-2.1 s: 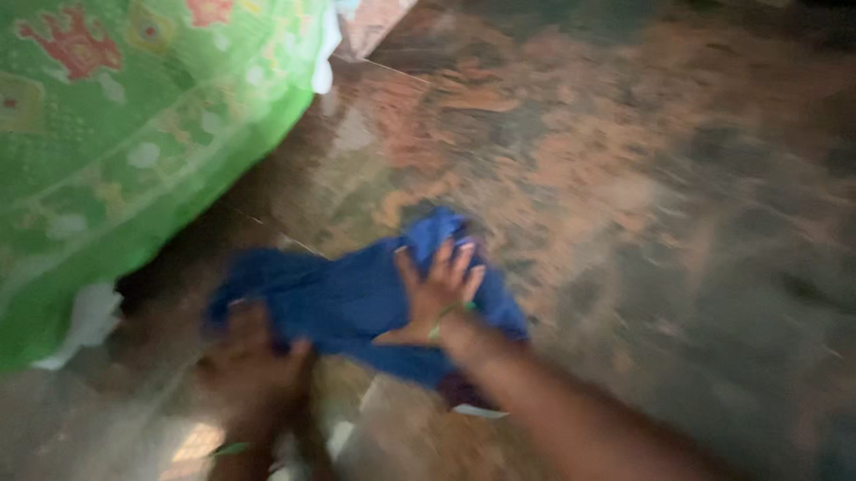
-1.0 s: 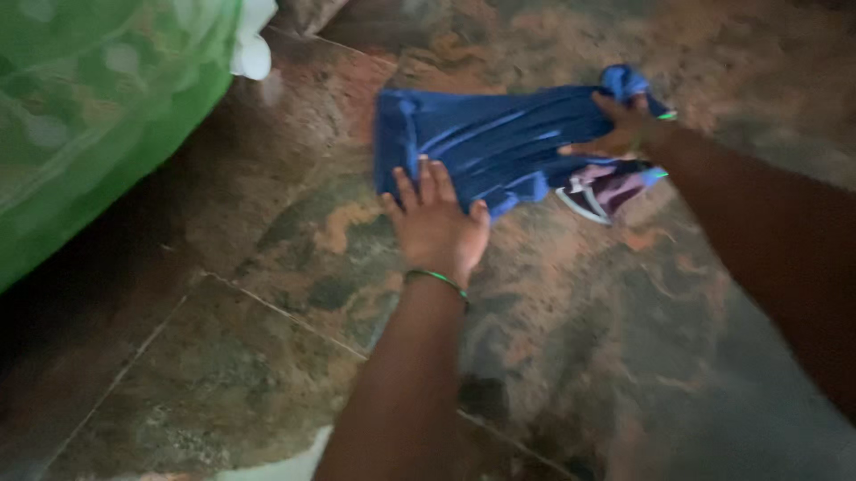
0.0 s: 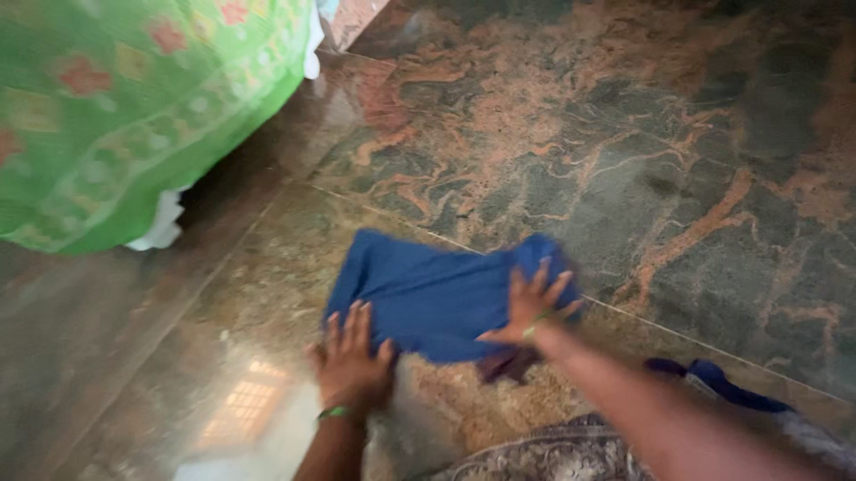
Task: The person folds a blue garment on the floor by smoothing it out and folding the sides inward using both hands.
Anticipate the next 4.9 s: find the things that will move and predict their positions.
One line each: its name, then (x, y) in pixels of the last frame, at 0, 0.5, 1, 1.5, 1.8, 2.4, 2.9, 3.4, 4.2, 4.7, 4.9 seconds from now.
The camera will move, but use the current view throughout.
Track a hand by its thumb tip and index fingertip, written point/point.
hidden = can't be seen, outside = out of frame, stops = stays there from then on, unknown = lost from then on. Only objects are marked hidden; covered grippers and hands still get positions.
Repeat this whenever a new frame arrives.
blue garment with maroon trim: (448, 299) (386, 429) (373, 435) (375, 414) (393, 373) (795, 414) outside outside (848, 208) outside outside
left hand: (390, 343)/(363, 304) (340, 470)/(296, 438) (340, 472)/(291, 437) (352, 433)/(290, 419) (394, 386)/(333, 373) (771, 474)/(708, 392) outside/(790, 473) (847, 416)/(781, 343) outside/(801, 181) outside/(842, 293) outside
right hand: (485, 340)/(522, 266) outside/(433, 394) outside/(412, 377) (420, 475)/(402, 363) (428, 428)/(437, 339) outside outside outside outside outside outside

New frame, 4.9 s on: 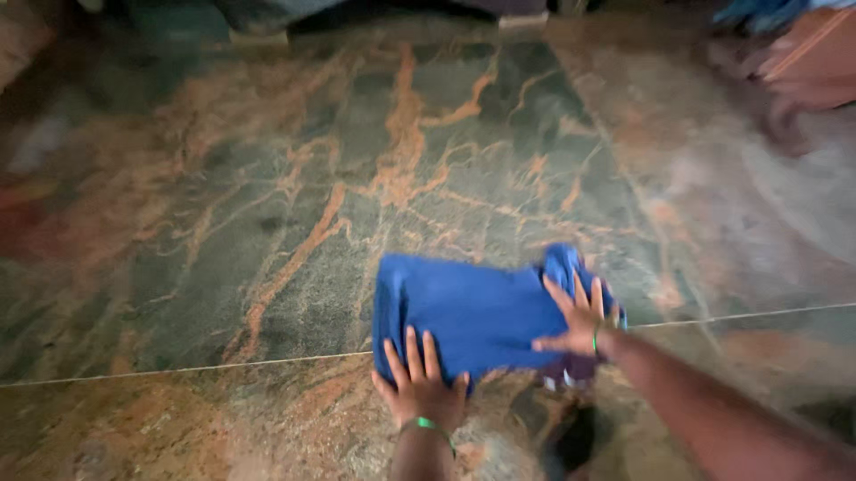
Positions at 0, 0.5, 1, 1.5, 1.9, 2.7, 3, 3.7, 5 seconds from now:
blue garment with maroon trim: (488, 314) (574, 450) (579, 356) (590, 257) (599, 243) outside outside outside outside
left hand: (465, 375)/(424, 332) outside/(486, 467) (562, 392)/(494, 349) (577, 273)/(525, 235) (572, 260)/(534, 223) outside outside outside outside
right hand: (534, 351)/(547, 278) outside/(642, 406) (604, 377)/(625, 298) (621, 271)/(634, 217) (624, 258)/(652, 213) outside/(360, 457) outside outside outside

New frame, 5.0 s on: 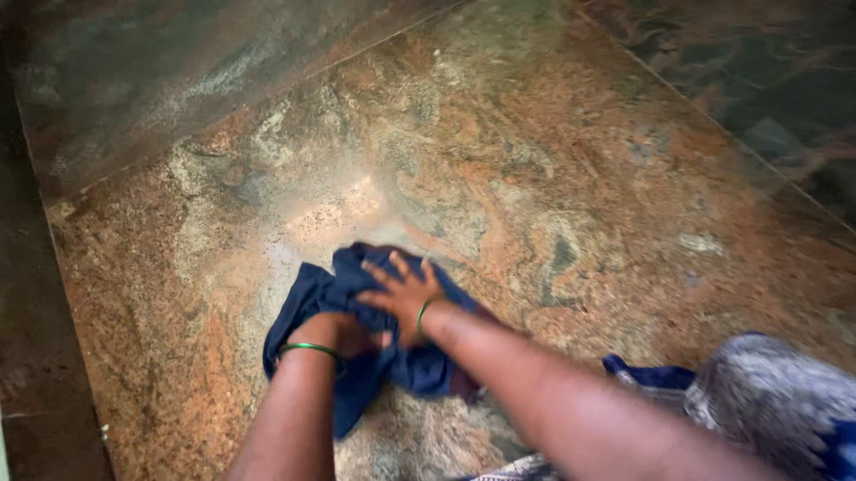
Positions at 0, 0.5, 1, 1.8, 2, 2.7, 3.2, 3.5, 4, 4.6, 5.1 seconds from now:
blue garment with maroon trim: (368, 327) (356, 194) (316, 133) (285, 401) (278, 403) (170, 273) (169, 155) (284, 92) (399, 141) (374, 348) (374, 369)
left hand: (387, 339)/(356, 329) (336, 190)/(279, 191) (299, 131)/(256, 120) (275, 413)/(187, 428) unknown
right hand: (398, 348)/(360, 294) (371, 205)/(366, 138) (328, 147)/(334, 85) (327, 416)/(291, 388) (326, 428)/(296, 397) (192, 302)/(150, 239) (190, 158)/(184, 100) (327, 89)/(330, 33) (443, 157)/(467, 88) (429, 393)/(423, 283) (425, 421)/(396, 300)

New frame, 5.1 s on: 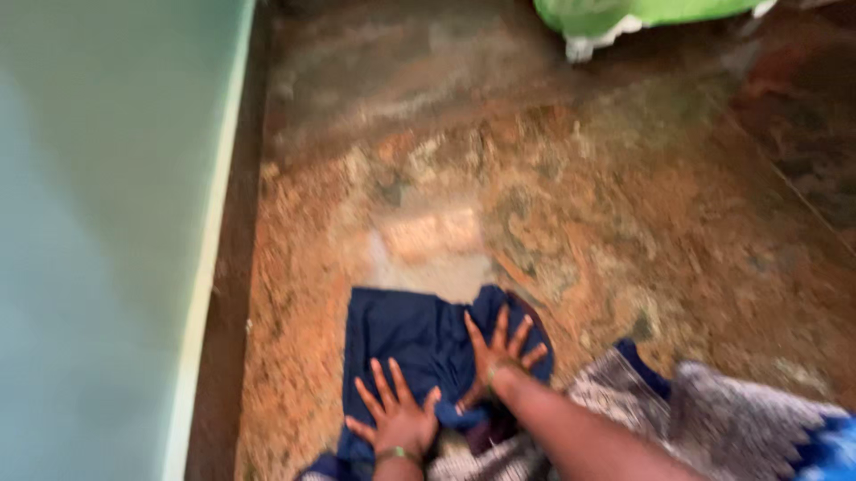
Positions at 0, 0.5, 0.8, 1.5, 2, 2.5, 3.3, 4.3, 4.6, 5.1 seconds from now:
blue garment with maroon trim: (435, 358) (424, 318) (396, 233) (338, 317) (500, 395) (531, 300) (510, 148) (573, 302) (581, 424) (573, 421)
left hand: (436, 389)/(389, 359) (419, 319)/(374, 300) (389, 240)/(354, 219) (321, 349)/(273, 332) (519, 446)/(433, 420) (532, 307)/(464, 292) (509, 148)/(463, 125) (590, 353)/(522, 307) outside/(547, 439) outside/(541, 446)
right hand: (461, 415)/(470, 311) (439, 348)/(449, 267) (401, 264)/(426, 199) (366, 347)/(375, 272) (561, 420)/(552, 324) (547, 314)/(572, 243) (528, 150)/(537, 102) (617, 340)/(630, 264) (628, 476)/(628, 371) (613, 460)/(598, 346)

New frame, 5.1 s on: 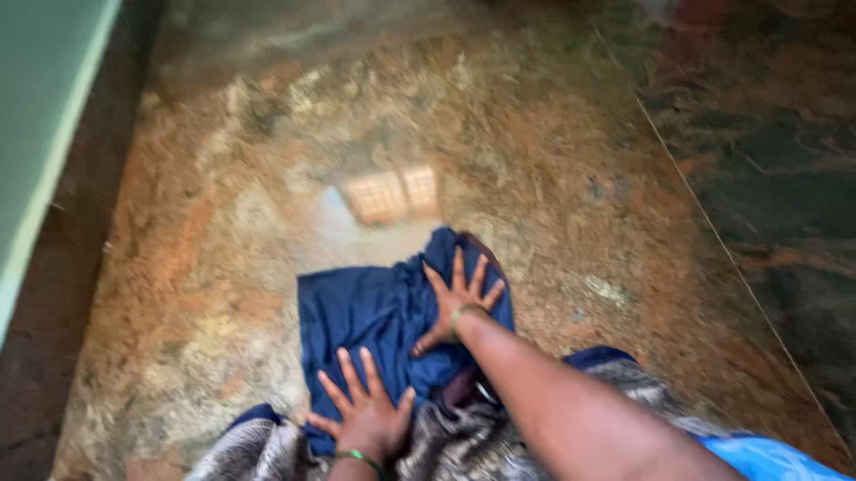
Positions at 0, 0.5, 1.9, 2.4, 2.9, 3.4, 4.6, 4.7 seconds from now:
blue garment with maroon trim: (395, 327) (394, 289) (305, 458) (388, 443) (377, 358) (452, 234) (618, 374) (614, 363)
left hand: (417, 389)/(366, 349) (405, 324)/(346, 295) outside outside/(324, 449) (389, 367)/(300, 352) (461, 272)/(385, 234) (627, 461)/(569, 341) (621, 440)/(568, 324)
right hand: (418, 358)/(431, 264) (409, 315)/(424, 234) outside/(368, 379) outside/(436, 365) (408, 385)/(395, 295) (498, 258)/(517, 185) (635, 449)/(654, 327) (630, 428)/(642, 310)

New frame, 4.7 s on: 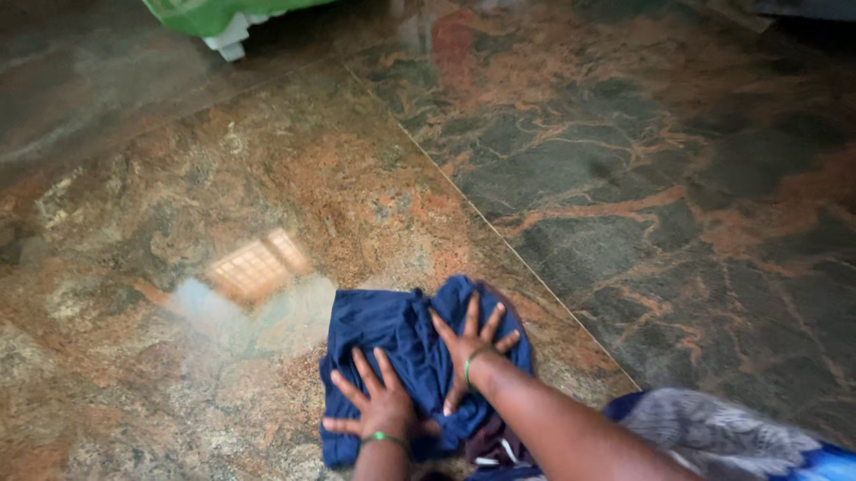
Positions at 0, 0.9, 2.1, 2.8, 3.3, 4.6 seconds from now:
blue garment with maroon trim: (421, 363) (375, 166) (557, 347) (548, 281) (553, 166) (689, 429)
left hand: (443, 430)/(374, 346) (391, 185)/(324, 161) (561, 432)/(513, 326) (567, 328)/(505, 260) (566, 190)/(513, 141) outside/(665, 380)
right hand: (448, 416)/(434, 306) (401, 180)/(405, 132) (575, 392)/(639, 322) (556, 307)/(599, 243) (562, 177)/(593, 141) outside

